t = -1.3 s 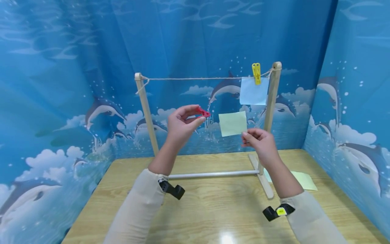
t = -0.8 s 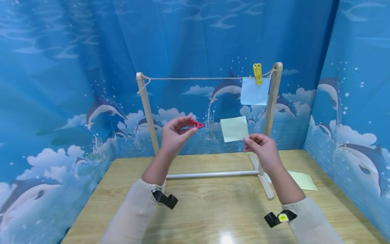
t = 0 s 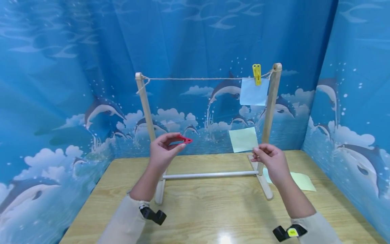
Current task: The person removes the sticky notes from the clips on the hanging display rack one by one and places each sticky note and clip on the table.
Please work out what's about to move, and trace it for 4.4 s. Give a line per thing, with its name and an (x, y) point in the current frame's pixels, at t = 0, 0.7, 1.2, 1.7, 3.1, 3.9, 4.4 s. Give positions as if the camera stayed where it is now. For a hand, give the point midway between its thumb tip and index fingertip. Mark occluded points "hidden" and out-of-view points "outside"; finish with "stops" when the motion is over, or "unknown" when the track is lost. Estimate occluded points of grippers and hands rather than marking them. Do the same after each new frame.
red clothespin: (186, 140) (170, 157) (164, 166) (156, 172) (124, 185) (120, 187) (123, 189)
light green sticky note: (244, 140) (254, 152) (263, 158) (271, 167) (284, 180) (284, 185) (283, 186)
left hand: (183, 139) (166, 156) (159, 164) (151, 174) (120, 188) (115, 191) (118, 192)
right hand: (254, 148) (265, 160) (273, 166) (282, 173) (294, 189) (296, 192) (296, 192)

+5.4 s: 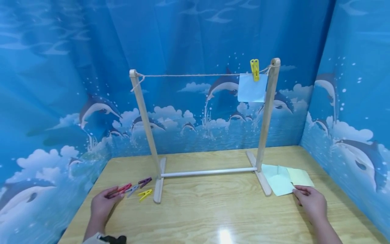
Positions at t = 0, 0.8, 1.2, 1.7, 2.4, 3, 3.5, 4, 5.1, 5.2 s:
left hand: (120, 192) (120, 189) (127, 182) (133, 177) (148, 170) (161, 164) (168, 159) (177, 147) (199, 119) (202, 116)
right hand: (296, 189) (297, 179) (296, 175) (294, 172) (288, 165) (283, 156) (276, 148) (271, 138) (264, 117) (264, 115)

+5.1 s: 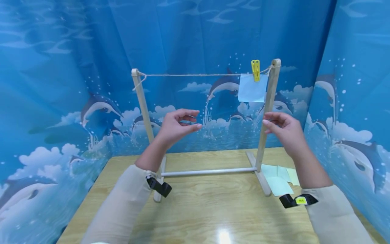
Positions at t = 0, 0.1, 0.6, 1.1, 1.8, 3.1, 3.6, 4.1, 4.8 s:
yellow clothespin: (256, 70) (256, 70) (256, 70) (256, 70) (256, 70) (255, 71) (252, 72) (252, 80) (226, 94)
light blue sticky note: (253, 88) (253, 88) (253, 88) (253, 88) (254, 91) (257, 93) (252, 97) (257, 102) (259, 115)
left hand: (200, 118) (203, 116) (221, 104) (240, 98) (250, 79) (258, 71) (251, 67) (248, 77) (221, 92)
right hand: (264, 117) (264, 115) (263, 106) (262, 102) (263, 99) (261, 100) (261, 106) (266, 113) (268, 125)

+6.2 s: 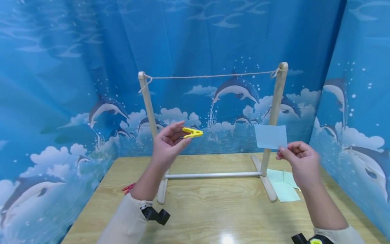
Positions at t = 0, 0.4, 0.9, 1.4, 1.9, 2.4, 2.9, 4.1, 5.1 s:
yellow clothespin: (193, 133) (177, 148) (160, 163) (146, 176) (137, 188) (126, 195) (119, 198) (123, 202) (125, 202)
light blue sticky note: (271, 137) (276, 147) (283, 156) (292, 166) (305, 176) (316, 187) (324, 191) (314, 193) (313, 198)
left hand: (188, 131) (172, 146) (155, 161) (142, 177) (131, 190) (122, 198) (113, 202) (117, 205) (118, 205)
right hand: (283, 148) (290, 156) (297, 166) (306, 175) (318, 187) (331, 196) (339, 199) (326, 202) (326, 206)

